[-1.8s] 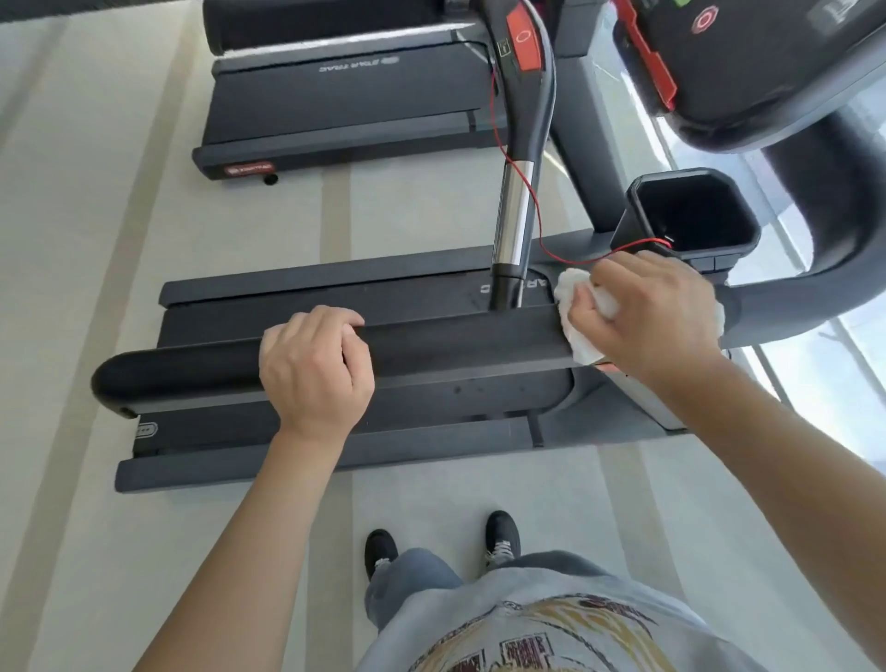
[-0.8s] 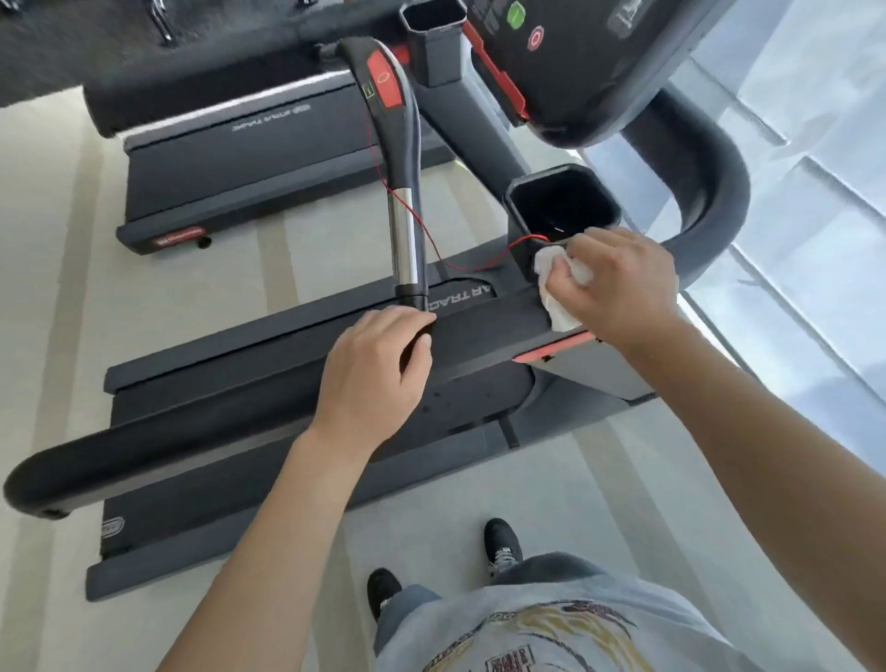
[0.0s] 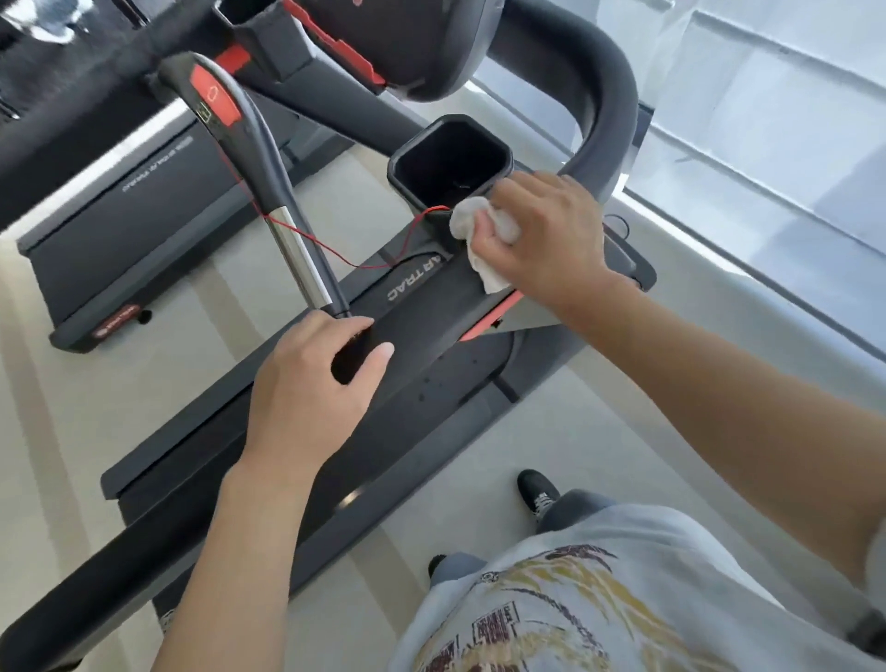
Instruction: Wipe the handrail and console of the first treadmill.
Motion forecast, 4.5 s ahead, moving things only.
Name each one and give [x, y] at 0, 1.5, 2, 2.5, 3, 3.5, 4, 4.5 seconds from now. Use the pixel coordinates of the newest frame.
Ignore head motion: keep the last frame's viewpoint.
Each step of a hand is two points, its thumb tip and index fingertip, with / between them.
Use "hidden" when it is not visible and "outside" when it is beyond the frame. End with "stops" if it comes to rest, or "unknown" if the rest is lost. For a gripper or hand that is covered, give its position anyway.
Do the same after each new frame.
white cleaning wipe: [482, 238] [495, 255] [446, 267] [354, 353] [338, 367] [140, 530] [47, 599] [283, 388]
left hand: [383, 347]/[372, 325] [341, 422]/[346, 350] [325, 429]/[317, 365] [217, 435]/[239, 441] [223, 437]/[242, 443] [86, 580]/[109, 545] outside/[30, 626] [125, 529]/[169, 513]
right hand: [490, 204]/[513, 222] [501, 241]/[514, 271] [428, 235]/[457, 252] [321, 315]/[359, 323] [311, 326]/[344, 334] [112, 496]/[147, 498] [33, 566]/[56, 577] [270, 349]/[295, 378]

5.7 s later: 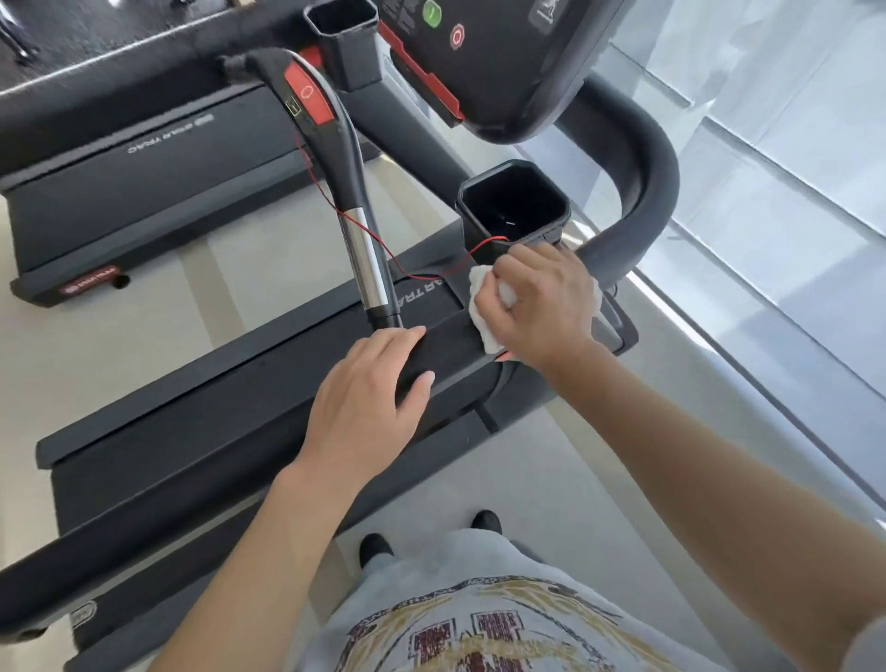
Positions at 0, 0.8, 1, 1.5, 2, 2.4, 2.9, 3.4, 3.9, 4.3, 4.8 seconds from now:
white cleaning wipe: [489, 305] [512, 285] [492, 341] [592, 266] [533, 290] [550, 191] [465, 179] [461, 184] [460, 195] [495, 194] [495, 222]
left hand: [426, 372]/[421, 332] [422, 381]/[434, 328] [426, 374]/[447, 317] [432, 382]/[459, 318] [493, 318]/[501, 287] [480, 289]/[469, 261] [477, 289]/[461, 272] [475, 286]/[458, 271] [477, 284]/[460, 268] [486, 264]/[477, 230] [482, 260]/[481, 245]
right hand: [497, 263]/[513, 293] [521, 266]/[535, 273] [471, 337]/[497, 343] [618, 255]/[616, 270] [520, 292]/[543, 289] [544, 164]/[561, 163] [453, 159]/[469, 166] [443, 191]/[464, 183] [444, 199]/[465, 190] [480, 200]/[503, 195] [479, 221]/[505, 215]

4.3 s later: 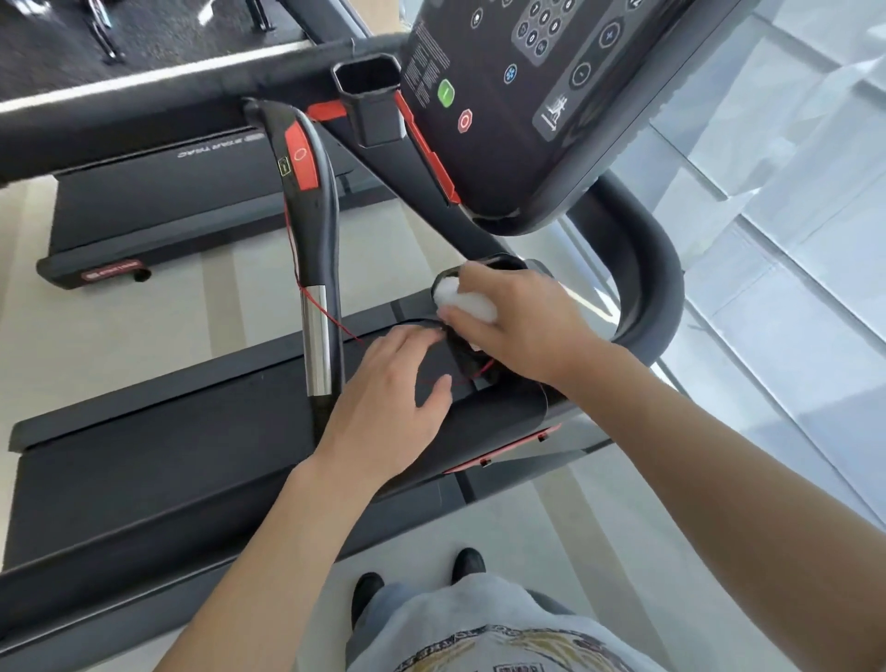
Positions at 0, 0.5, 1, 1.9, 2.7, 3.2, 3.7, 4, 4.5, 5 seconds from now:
white cleaning wipe: [465, 302] [462, 330] [473, 334] [471, 346] [515, 327] [346, 360] [293, 337] [286, 284] [289, 298] [294, 397]
red safety cord: [338, 323] [340, 331] [341, 331] [336, 329] [346, 340] [309, 297] stops
left hand: [445, 375]/[444, 332] [445, 366]/[446, 349] [434, 342]/[436, 354] [424, 338]/[423, 351] [397, 398]/[405, 394] [296, 488]/[312, 450] [286, 476]/[295, 443] [279, 396]/[289, 377] [262, 388]/[269, 382] [251, 380]/[266, 366]
right hand: [446, 308]/[475, 304] [445, 326]/[474, 325] [458, 330]/[487, 338] [453, 325]/[484, 332] [499, 327]/[528, 331] [314, 365]/[345, 345] [280, 335]/[293, 328] [262, 277]/[285, 269] [261, 289]/[292, 282] [273, 401]/[294, 383]

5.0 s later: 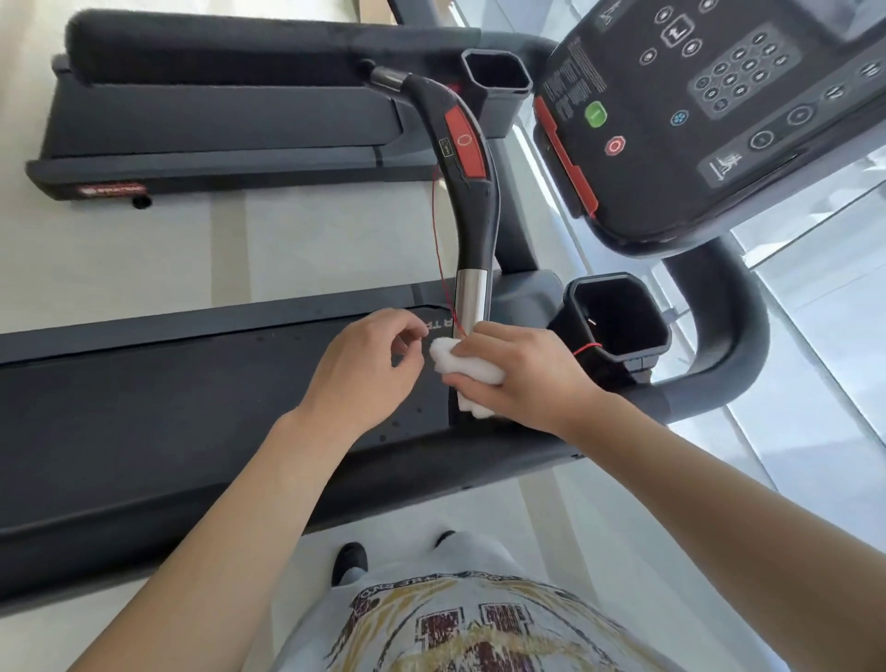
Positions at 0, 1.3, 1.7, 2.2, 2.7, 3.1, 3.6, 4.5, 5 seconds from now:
white cleaning wipe: [467, 369] [461, 285] [461, 163] [469, 252] [481, 139] [465, 239] [451, 133] [466, 278] [436, 263]
red safety cord: [450, 308] [427, 254] [431, 260] [429, 255] [439, 288] [438, 293] [438, 300] [436, 322] [426, 348]
left hand: [413, 345]/[426, 335] [446, 313]/[446, 322] [457, 297]/[446, 308] [461, 291]/[450, 293] [466, 295]/[457, 286] [461, 308]/[455, 292] [462, 303]/[457, 285] [463, 337]/[456, 331] [425, 352]/[432, 356]
right hand: [451, 369]/[464, 355] [448, 296]/[464, 288] [452, 148]/[468, 152] [453, 260]/[474, 248] [477, 126]/[494, 145] [454, 238]/[471, 236] [448, 123]/[462, 129] [452, 281]/[468, 271] [438, 257]/[448, 260]

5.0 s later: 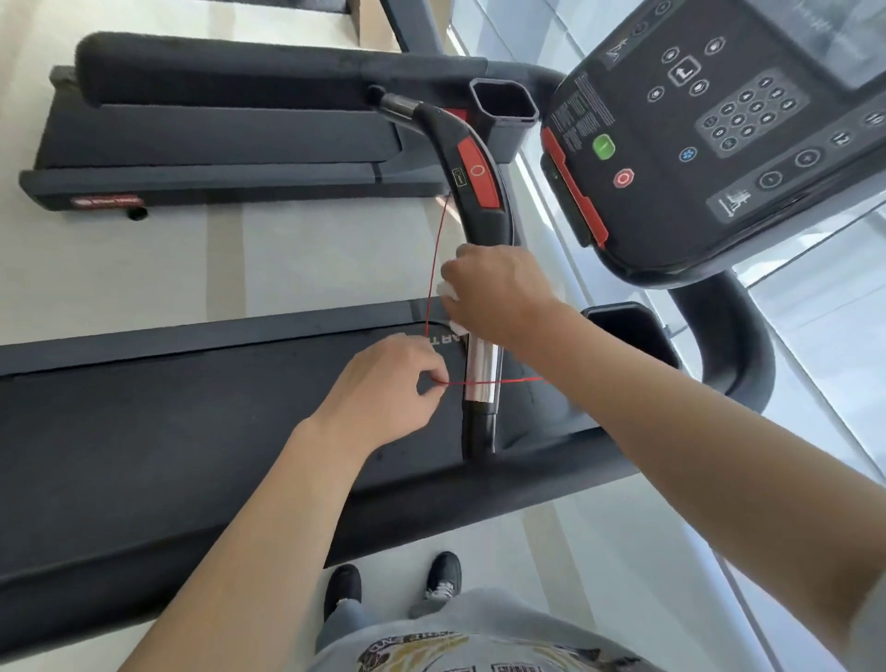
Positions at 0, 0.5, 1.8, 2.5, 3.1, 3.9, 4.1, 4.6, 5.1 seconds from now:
white cleaning wipe: [450, 294] [467, 302] [533, 267] [523, 396] [513, 390] [488, 460] [402, 508] [393, 594] outside
red safety cord: [440, 380] [425, 283] [485, 329] stops
left hand: [439, 383]/[447, 387] [430, 356]/[436, 354] [472, 437]/[469, 441] [416, 469]/[398, 498] [388, 485]/[379, 497] [398, 488]/[379, 503] [366, 486]/[353, 514] outside/[216, 626] outside
right hand: [453, 287]/[463, 291] [451, 305]/[475, 294] [522, 279]/[536, 261] [437, 424]/[449, 421] [443, 416]/[446, 418] [486, 433]/[510, 460] [390, 482]/[422, 513] [385, 590]/[413, 613] outside

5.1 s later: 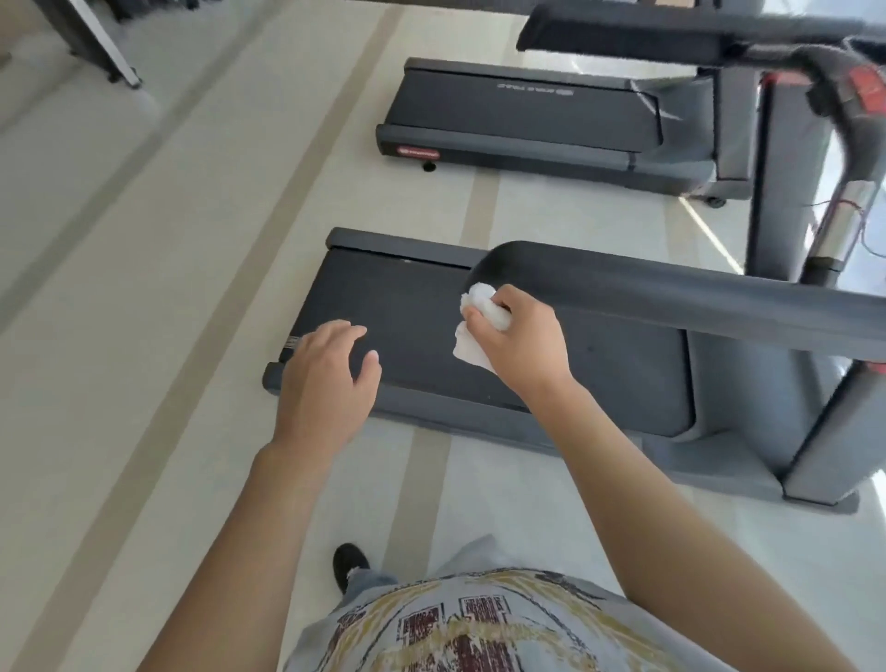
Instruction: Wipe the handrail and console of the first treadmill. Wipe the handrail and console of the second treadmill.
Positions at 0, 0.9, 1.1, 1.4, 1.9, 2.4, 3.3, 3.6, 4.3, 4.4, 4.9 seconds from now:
white cleaning wipe: [479, 321] outside outside outside outside outside outside [49, 31] outside outside outside
left hand: [367, 355]/[360, 335] outside outside outside outside outside outside outside outside outside outside
right hand: [473, 306]/[498, 329] outside/[14, 359] outside outside outside outside outside [43, 18]/[60, 34] outside outside outside

